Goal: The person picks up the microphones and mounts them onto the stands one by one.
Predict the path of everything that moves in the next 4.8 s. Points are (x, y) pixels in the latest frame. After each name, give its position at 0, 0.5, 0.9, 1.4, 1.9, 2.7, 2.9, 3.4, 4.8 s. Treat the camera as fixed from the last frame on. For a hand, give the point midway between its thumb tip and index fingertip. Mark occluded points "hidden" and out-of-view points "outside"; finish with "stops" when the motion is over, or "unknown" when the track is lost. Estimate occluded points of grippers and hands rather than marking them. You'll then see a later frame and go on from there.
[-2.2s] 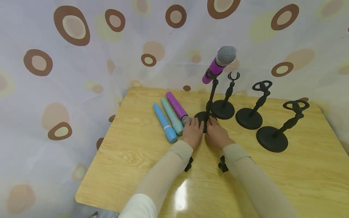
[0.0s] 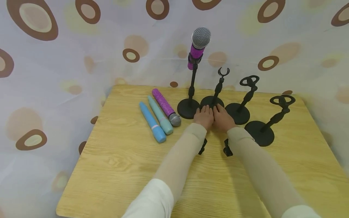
black stand with U-shaped clip: (219, 89) (219, 93) (218, 102) (213, 111) (210, 122) (208, 128) (208, 129) (206, 132) (204, 135)
left hand: (215, 114) (214, 120) (213, 130) (209, 136) (206, 141) (204, 143) (204, 145) (203, 147) (200, 151)
right hand: (215, 113) (216, 117) (214, 124) (211, 132) (208, 140) (209, 144) (208, 146) (206, 146) (204, 152)

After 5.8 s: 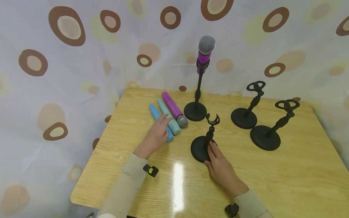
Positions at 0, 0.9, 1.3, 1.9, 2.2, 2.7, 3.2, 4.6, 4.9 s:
blue microphone: (161, 122) (160, 125) (160, 127) (159, 126) (161, 123) (163, 118) (169, 113) (205, 108) (214, 110)
left hand: (174, 123) (168, 124) (167, 127) (165, 126) (166, 122) (168, 116) (176, 109) (208, 107) (218, 107)

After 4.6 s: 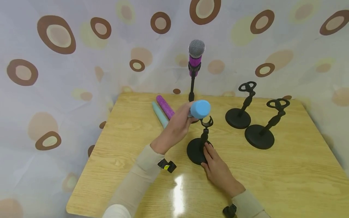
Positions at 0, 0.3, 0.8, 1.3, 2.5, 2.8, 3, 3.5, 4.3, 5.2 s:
blue microphone: (197, 110) (206, 112) (210, 122) (210, 119) (209, 120) (209, 119) (209, 120) (209, 124) stops
left hand: (200, 109) (210, 109) (213, 116) (211, 120) (211, 119) (211, 119) (212, 119) (212, 120) (207, 134) (209, 137)

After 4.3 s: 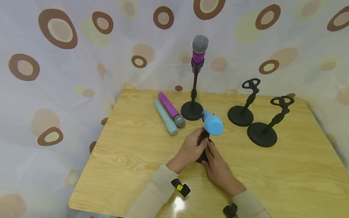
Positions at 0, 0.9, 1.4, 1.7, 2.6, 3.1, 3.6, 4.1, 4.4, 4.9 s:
blue microphone: (211, 122) (211, 122) (210, 121) (211, 121) (213, 114) (214, 111) (215, 106) stops
left hand: (210, 132) (211, 135) (213, 134) (211, 134) (216, 126) (216, 125) (217, 121) stops
right hand: (207, 151) (207, 151) (207, 151) (208, 152) (206, 151) (207, 147) (208, 132) (207, 131) (204, 130) (205, 133)

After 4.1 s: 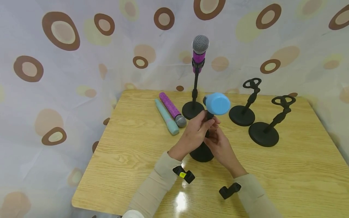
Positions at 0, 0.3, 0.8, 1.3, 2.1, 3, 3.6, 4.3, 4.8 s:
left hand: (217, 120) (217, 120) (217, 120) (217, 120) (218, 121) (212, 134) stops
right hand: (208, 130) (205, 130) (206, 133) (206, 130) (204, 133) (203, 135) (202, 138) stops

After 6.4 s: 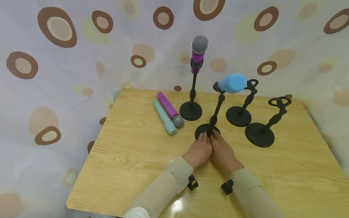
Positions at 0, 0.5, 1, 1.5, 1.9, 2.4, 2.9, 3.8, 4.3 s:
black stand with U-shaped clip: (214, 117) (216, 111) (218, 105) (220, 101) (221, 98) (221, 96) (221, 92) stops
blue microphone: (230, 84) (231, 76) (232, 69) (234, 64) (236, 61) (236, 57) (236, 53) (234, 51) (234, 51)
left hand: (212, 140) (213, 135) (215, 131) (217, 126) (218, 123) (218, 121) (218, 116) (235, 122) (237, 125)
right hand: (213, 139) (214, 133) (214, 130) (216, 124) (219, 121) (220, 121) (226, 120) (244, 122) (242, 123)

